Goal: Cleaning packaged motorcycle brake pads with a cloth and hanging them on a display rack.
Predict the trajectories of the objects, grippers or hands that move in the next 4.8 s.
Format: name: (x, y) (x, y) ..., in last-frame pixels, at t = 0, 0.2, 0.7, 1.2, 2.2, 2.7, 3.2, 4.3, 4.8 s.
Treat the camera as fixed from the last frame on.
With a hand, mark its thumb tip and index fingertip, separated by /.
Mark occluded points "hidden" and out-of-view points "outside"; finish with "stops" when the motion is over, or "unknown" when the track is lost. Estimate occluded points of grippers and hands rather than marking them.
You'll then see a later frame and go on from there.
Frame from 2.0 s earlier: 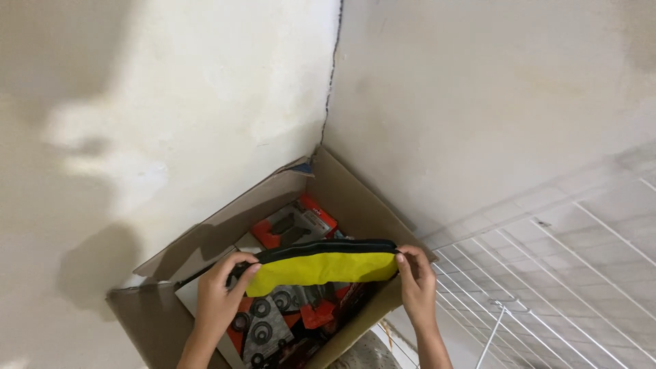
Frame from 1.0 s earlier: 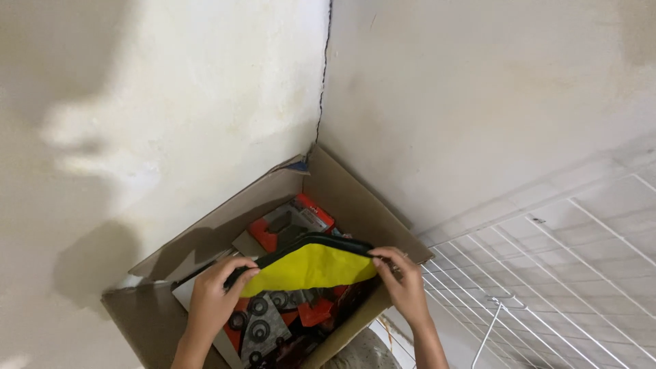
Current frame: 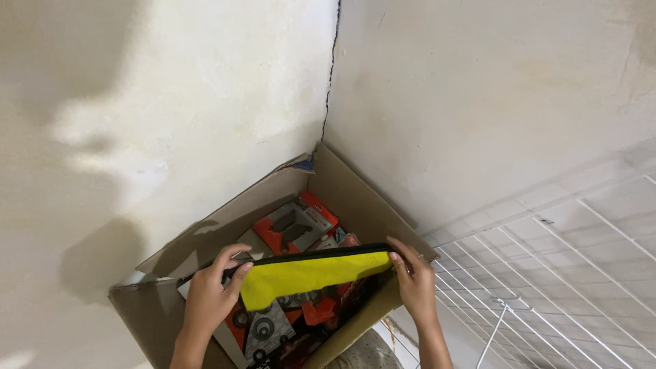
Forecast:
yellow cloth with black trim: (313, 272) (315, 272) (312, 281) (307, 290) (313, 294) (312, 292) (349, 275) (333, 264) (303, 265)
left hand: (251, 266)/(247, 257) (249, 268)/(250, 263) (292, 283)/(292, 262) (297, 297)/(292, 284) (298, 300)/(298, 282) (296, 299)/(291, 292) (291, 291)/(292, 284) (276, 303)/(279, 281) (259, 310)/(258, 289)
right hand: (391, 256)/(395, 237) (390, 256)/(388, 250) (330, 281)/(334, 272) (303, 295)/(306, 286) (311, 300)/(311, 290) (328, 291)/(329, 281) (373, 250)/(378, 244) (384, 201)/(387, 200) (340, 226)/(345, 221)

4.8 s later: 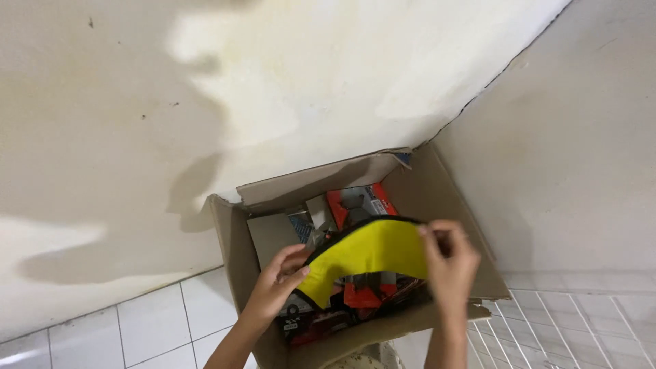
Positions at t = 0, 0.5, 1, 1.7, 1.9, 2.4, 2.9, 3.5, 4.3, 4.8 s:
yellow cloth with black trim: (369, 250) (329, 257) (323, 280) (340, 293) (335, 294) (317, 287) (310, 281) (341, 299) (322, 313) (313, 309)
left hand: (308, 272)/(308, 251) (308, 282)/(304, 257) (304, 307)/(305, 274) (320, 312)/(309, 302) (321, 314)/(328, 270) (317, 307)/(312, 255) (305, 294)/(307, 252) (329, 330)/(337, 314) (325, 314)/(324, 295) (315, 315)/(309, 305)
right hand: (425, 231)/(432, 228) (321, 310)/(317, 292) (341, 292)/(342, 273) (349, 297)/(359, 264) (331, 306)/(335, 303) (323, 304)/(323, 301) (333, 304)/(320, 306) (354, 286)/(345, 282) (341, 307)/(336, 281) (329, 315)/(320, 295)

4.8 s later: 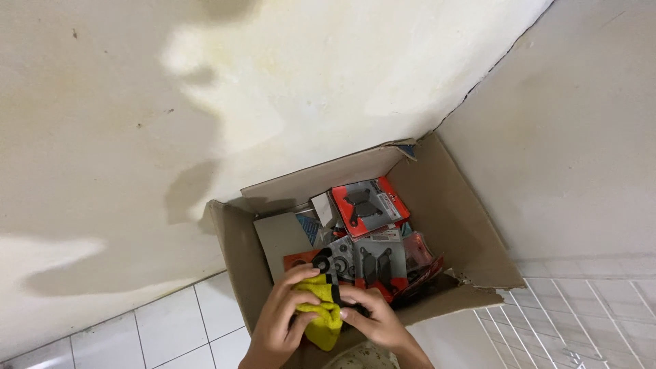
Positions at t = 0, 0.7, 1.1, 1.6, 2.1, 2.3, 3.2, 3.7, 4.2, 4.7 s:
yellow cloth with black trim: (321, 310) (299, 319) (313, 322) (458, 232) (462, 244) (464, 250) (436, 272) (372, 258) (340, 272) (339, 277)
brake pads in red and clear plastic pack: (417, 254) (417, 254) (417, 254) (417, 254) (417, 254) (415, 250) (381, 244) (353, 276) (338, 249) (330, 253)
left hand: (324, 315)/(317, 306) (302, 328)/(263, 270) (309, 332)/(297, 289) (356, 262)/(356, 247) (402, 240)/(391, 240) (397, 237)/(392, 244) (343, 208)/(358, 201) (331, 228)/(373, 226) (320, 223)/(362, 228) (325, 225)/(363, 230)
right hand: (338, 315)/(327, 294) (328, 344)/(312, 299) (354, 338)/(337, 309) (453, 246)/(464, 218) (462, 256)/(466, 243) (461, 245)/(458, 246) (430, 269)/(437, 247) (362, 266)/(369, 240) (337, 274)/(342, 254) (339, 265)/(342, 261)

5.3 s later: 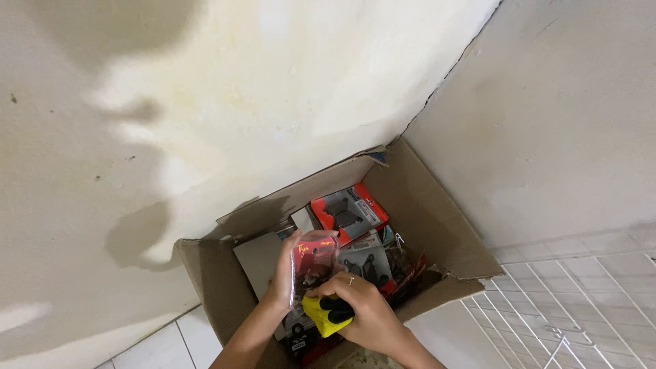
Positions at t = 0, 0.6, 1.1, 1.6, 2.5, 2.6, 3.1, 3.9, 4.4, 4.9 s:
yellow cloth with black trim: (328, 314) (348, 284) (335, 277) (325, 297) (304, 277) (310, 278) (335, 252) (311, 310) (324, 281) (328, 278)
brake pads in red and clear plastic pack: (314, 270) (318, 269) (317, 252) (316, 240) (320, 234) (321, 234) (322, 256) (304, 247) (310, 262) (312, 261)
left hand: (296, 233)/(335, 235) (287, 238)/(322, 239) (288, 238)/(321, 232) (272, 241)/(307, 222) (286, 257)/(310, 237) (287, 256)/(312, 237) (287, 249)/(324, 236) (270, 237)/(305, 226) (297, 242)/(327, 245) (296, 241)/(327, 239)
right hand: (327, 323)/(320, 301) (336, 290)/(345, 271) (337, 284)/(334, 262) (320, 310)/(315, 285) (304, 286)/(304, 262) (307, 285)/(307, 261) (326, 261)/(334, 239) (325, 313)/(304, 294) (327, 300)/(312, 278) (328, 277)/(329, 259)

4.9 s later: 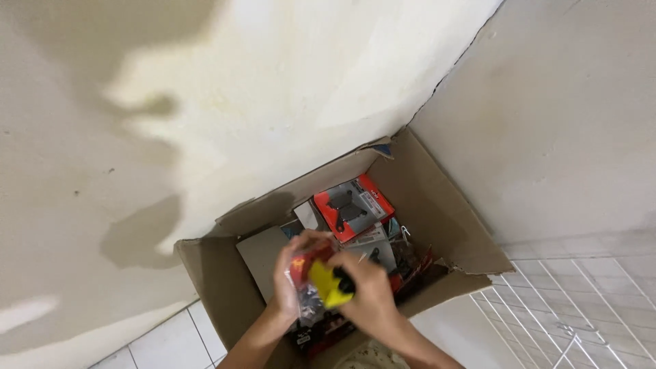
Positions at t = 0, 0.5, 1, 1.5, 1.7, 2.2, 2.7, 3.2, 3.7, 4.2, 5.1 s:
yellow cloth with black trim: (331, 283) (331, 295) (301, 290) (311, 270) (309, 278) (329, 269) (315, 306) (319, 273) (357, 279) (289, 297) (320, 260)
brake pads in red and clear plastic pack: (308, 280) (303, 273) (300, 257) (293, 275) (297, 287) (290, 269) (291, 269) (296, 278) (291, 275) (296, 256) (293, 279)
left hand: (298, 242)/(331, 240) (281, 245)/(310, 229) (275, 244)/(303, 230) (284, 248)/(304, 233) (289, 249)/(312, 238) (266, 256)/(290, 229) (271, 247)/(299, 226) (279, 250)/(307, 231) (264, 248)/(292, 228) (266, 255)/(295, 230) (268, 253)/(297, 236)
right hand: (331, 281)/(332, 263) (328, 307)/(319, 292) (307, 276)/(309, 259) (307, 264)/(312, 250) (299, 286)/(302, 260) (330, 280)/(324, 256) (316, 312)/(311, 287) (325, 270)/(321, 255) (346, 279)/(354, 253) (290, 295)/(281, 272) (314, 268)/(314, 244)

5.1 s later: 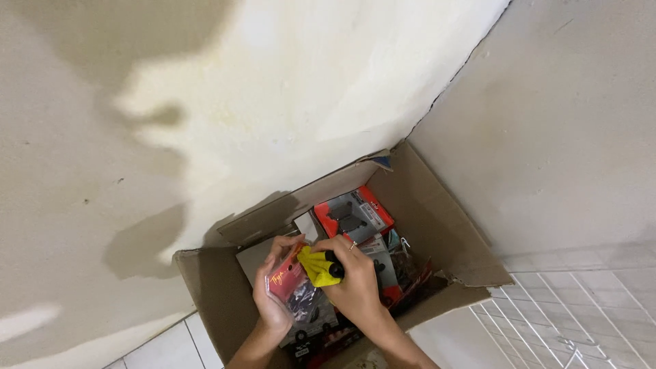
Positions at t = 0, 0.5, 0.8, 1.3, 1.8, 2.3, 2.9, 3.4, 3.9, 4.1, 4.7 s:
yellow cloth with black trim: (321, 266) (326, 266) (324, 281) (328, 294) (313, 277) (300, 302) (320, 266) (306, 261) (303, 316) (309, 280) (326, 268)
brake pads in red and clear plastic pack: (294, 286) (301, 291) (292, 279) (292, 276) (298, 287) (289, 266) (288, 271) (290, 285) (289, 270) (298, 291) (295, 278)
left hand: (270, 260)/(298, 243) (282, 258)/(310, 243) (271, 253)/(299, 238) (275, 240)/(300, 232) (291, 245)/(318, 246) (261, 246)/(290, 229) (262, 248)/(287, 227) (273, 258)/(291, 241) (269, 247)/(291, 234) (296, 247)/(314, 248) (279, 250)/(303, 237)
right hand: (316, 275)/(315, 250) (322, 276)/(320, 249) (326, 288)/(316, 261) (342, 290)/(324, 270) (314, 295)/(300, 271) (311, 296)/(307, 266) (321, 271)/(319, 248) (291, 271)/(292, 250) (318, 315)/(292, 296) (318, 277)/(309, 259) (326, 290)/(315, 261)

